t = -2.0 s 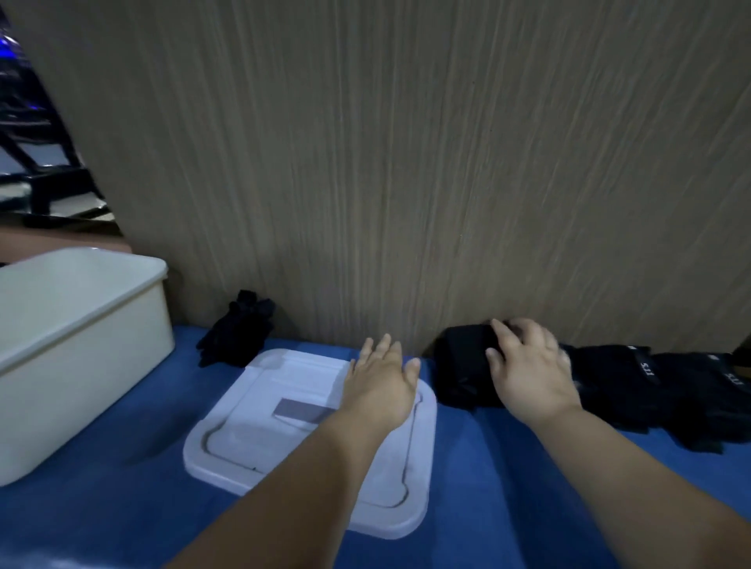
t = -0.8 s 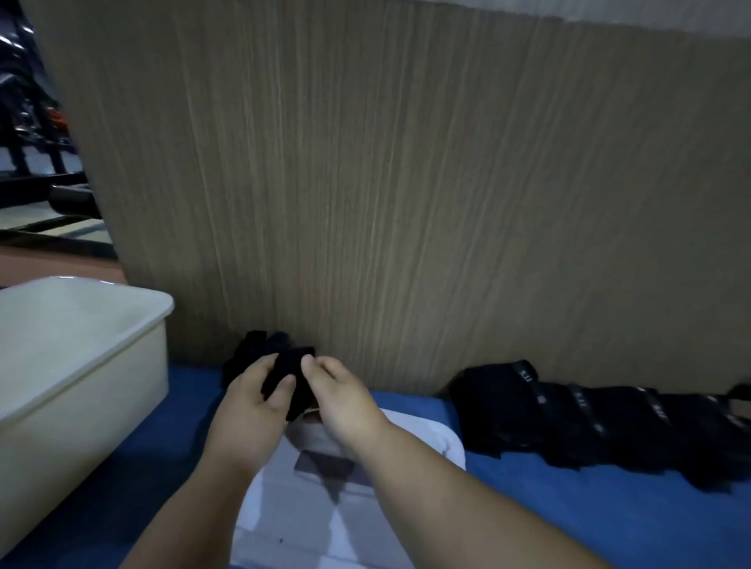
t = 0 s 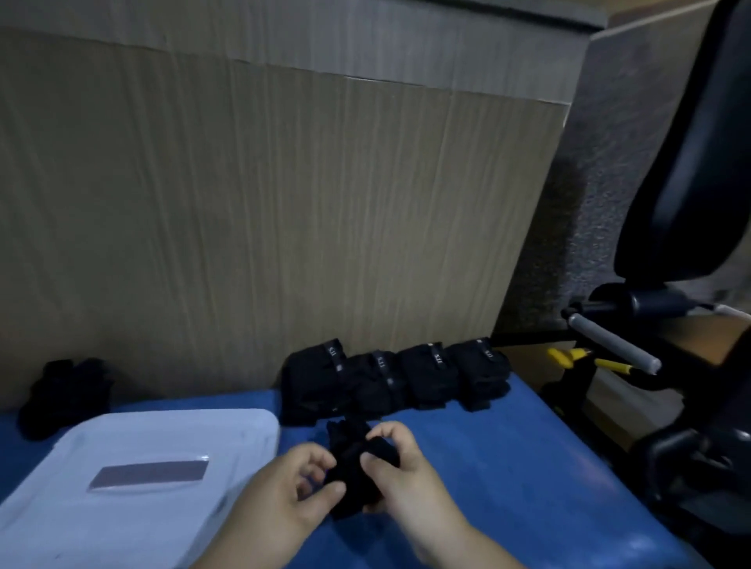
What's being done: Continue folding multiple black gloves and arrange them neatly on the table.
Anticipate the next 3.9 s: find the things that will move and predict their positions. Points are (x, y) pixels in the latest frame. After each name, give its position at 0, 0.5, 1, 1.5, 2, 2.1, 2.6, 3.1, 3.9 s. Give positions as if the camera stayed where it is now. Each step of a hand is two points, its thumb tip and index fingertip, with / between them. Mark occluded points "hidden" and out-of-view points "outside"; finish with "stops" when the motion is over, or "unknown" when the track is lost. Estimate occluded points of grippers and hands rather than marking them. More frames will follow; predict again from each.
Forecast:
black fingerless glove: (356, 467) (375, 479) (367, 477) (377, 477) (386, 475) (386, 472) (377, 469) (382, 484) (369, 519)
left hand: (345, 492)/(338, 474) (357, 511)/(352, 498) (349, 500)/(333, 502) (359, 497)/(345, 509) (378, 483)/(357, 506) (385, 493)/(360, 502) (359, 480)/(342, 496) (348, 445)/(374, 473) (362, 478)/(343, 423)
right hand: (363, 457)/(364, 448) (388, 479)/(392, 484) (378, 511)/(390, 498) (396, 484)/(410, 491) (405, 465)/(418, 480) (400, 460)/(408, 468) (387, 479)/(409, 473) (421, 483)/(419, 470) (387, 496)/(376, 465)

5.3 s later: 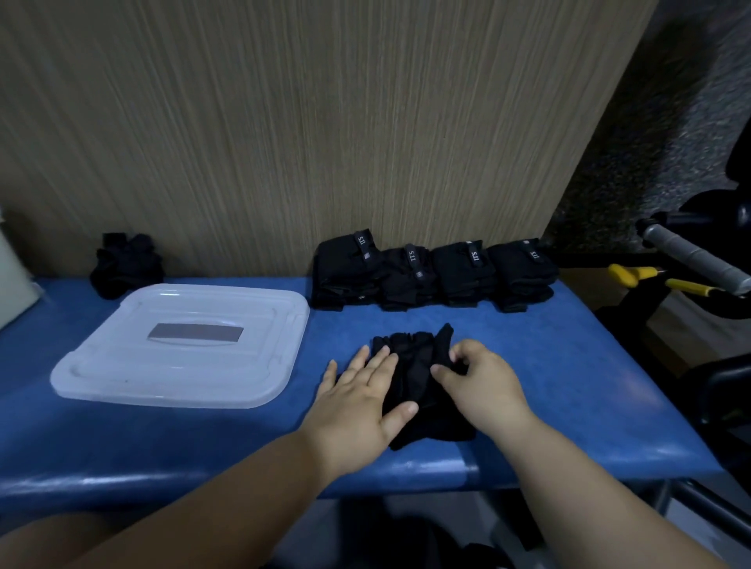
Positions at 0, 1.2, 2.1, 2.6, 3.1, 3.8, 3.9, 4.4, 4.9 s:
black fingerless glove: (422, 387) (527, 367) stops
black fingerless glove: (126, 265) (126, 265) (126, 265) (120, 262) (187, 268) (359, 347) (358, 343) (369, 353) (389, 359)
left hand: (410, 398)/(396, 347) (372, 355)/(364, 327) (104, 287)/(113, 285) (111, 280)/(103, 272) (168, 263)/(174, 261) (349, 330)/(346, 333) (344, 329)/(343, 329) (365, 333)/(366, 326) (377, 388)/(368, 351)
right hand: (431, 363)/(448, 365) (416, 350)/(412, 339) (147, 275)/(170, 260) (123, 258)/(146, 260) (198, 259)/(194, 256) (392, 335)/(413, 317) (383, 345)/(402, 333) (389, 392)/(381, 354) (406, 368)/(418, 354)

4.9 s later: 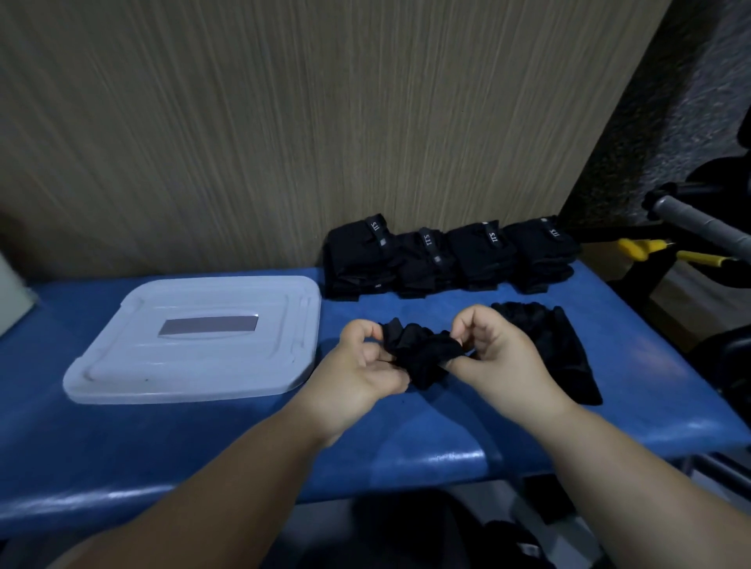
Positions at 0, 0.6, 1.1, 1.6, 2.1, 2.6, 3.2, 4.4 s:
black fingerless glove: (419, 351) (397, 356) (398, 352) (420, 345) (398, 359) (412, 369) (426, 382) (431, 380)
left hand: (411, 382)/(396, 343) (389, 356)/(372, 352) (372, 344)/(360, 349) (400, 353)/(389, 347) (379, 332)/(381, 330) (400, 325)/(390, 305) (402, 347)/(380, 313) (418, 380)/(420, 376)
right hand: (437, 359)/(451, 344) (421, 366)/(407, 354) (413, 391)/(418, 361) (452, 343)/(450, 326) (443, 369)/(412, 327) (425, 340)/(429, 324) (445, 355)/(455, 305) (443, 357)/(438, 321)

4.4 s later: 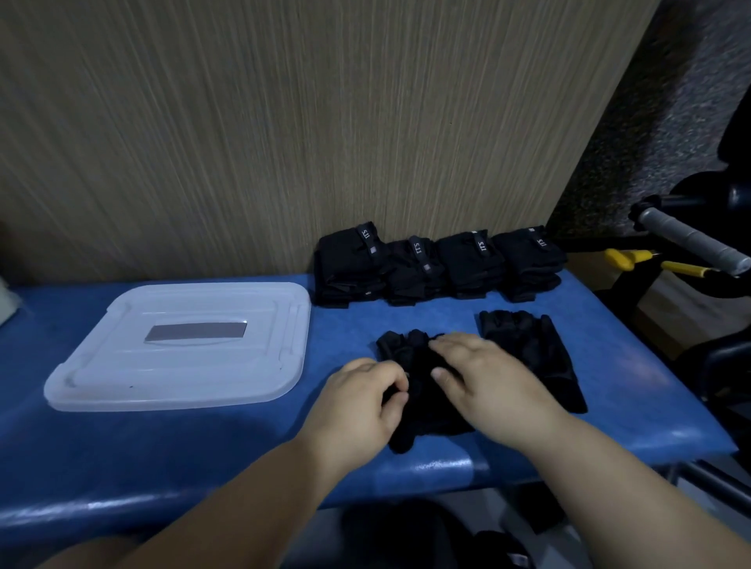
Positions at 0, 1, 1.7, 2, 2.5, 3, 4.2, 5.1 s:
black fingerless glove: (536, 355) (491, 368) (404, 368) (407, 367) (403, 370) (400, 372) (403, 372) (412, 352)
black fingerless glove: (419, 387) (411, 376) (401, 394) (405, 393) (401, 394) (401, 396) (403, 395) (411, 364)
left hand: (405, 387)/(407, 383) (392, 383)/(390, 377) (360, 324)/(368, 365) (384, 358)/(383, 370) (380, 376)/(352, 322) (385, 383)/(371, 330) (366, 383)/(374, 340) (383, 355)/(388, 359)
right hand: (430, 365)/(426, 329) (483, 343)/(491, 327) (434, 346)/(446, 356) (422, 349)/(429, 341) (430, 345)/(432, 333) (430, 354)/(422, 338) (440, 364)/(433, 330) (432, 409)/(424, 368)

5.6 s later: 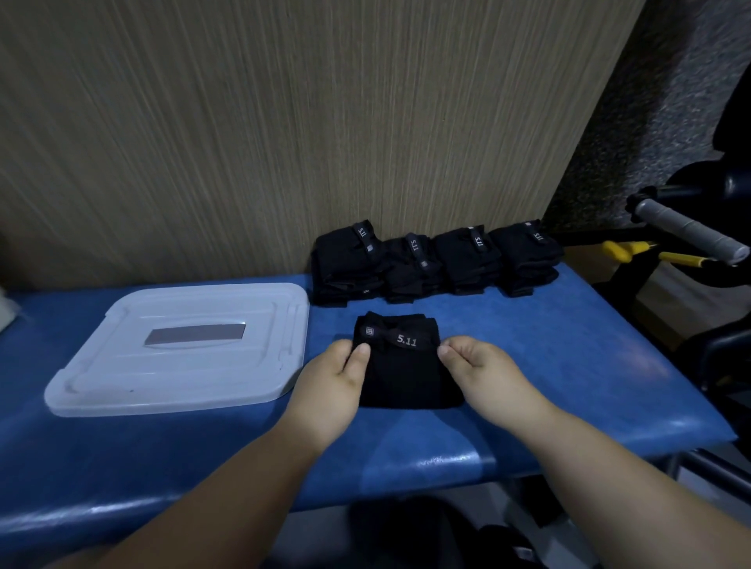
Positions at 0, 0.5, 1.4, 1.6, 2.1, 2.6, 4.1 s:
black fingerless glove: (401, 361) (400, 370) (392, 376) (394, 375) (392, 383) (416, 324) (404, 242)
black fingerless glove: (404, 371) (402, 380) (392, 384) (394, 383) (393, 391) (417, 332) (402, 251)
left hand: (362, 341)/(362, 363) (369, 354)/(349, 313) (376, 400)/(360, 343) (369, 393)/(353, 348) (374, 354)/(354, 396) (399, 310)/(402, 311) (360, 259)/(365, 228)
right hand: (437, 345)/(442, 374) (422, 360)/(433, 319) (416, 366)/(406, 331) (413, 370)/(405, 323) (399, 384)/(403, 349) (429, 314)/(436, 302) (406, 244)/(432, 221)

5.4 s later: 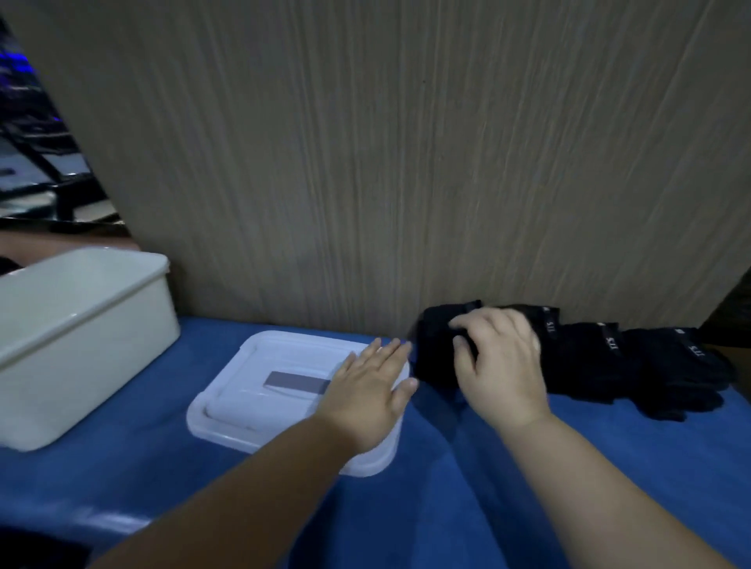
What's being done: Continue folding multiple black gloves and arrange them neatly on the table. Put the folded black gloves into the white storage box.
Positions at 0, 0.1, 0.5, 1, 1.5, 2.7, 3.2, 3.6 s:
white plastic storage box: (73, 337) (73, 337) (73, 337) (65, 334) (126, 320) (312, 343) (277, 339) (265, 334)
left hand: (410, 374)/(408, 337) (363, 386)/(357, 354) (128, 389)/(133, 401) outside outside (142, 467)/(140, 437) (126, 462)/(114, 438) (111, 453)/(101, 429)
right hand: (459, 340)/(454, 326) (413, 355)/(404, 349) (227, 373)/(221, 379) (24, 351)/(21, 315) (93, 332)/(113, 312) (395, 409)/(396, 391) (352, 391)/(349, 366) (329, 379)/(331, 343)

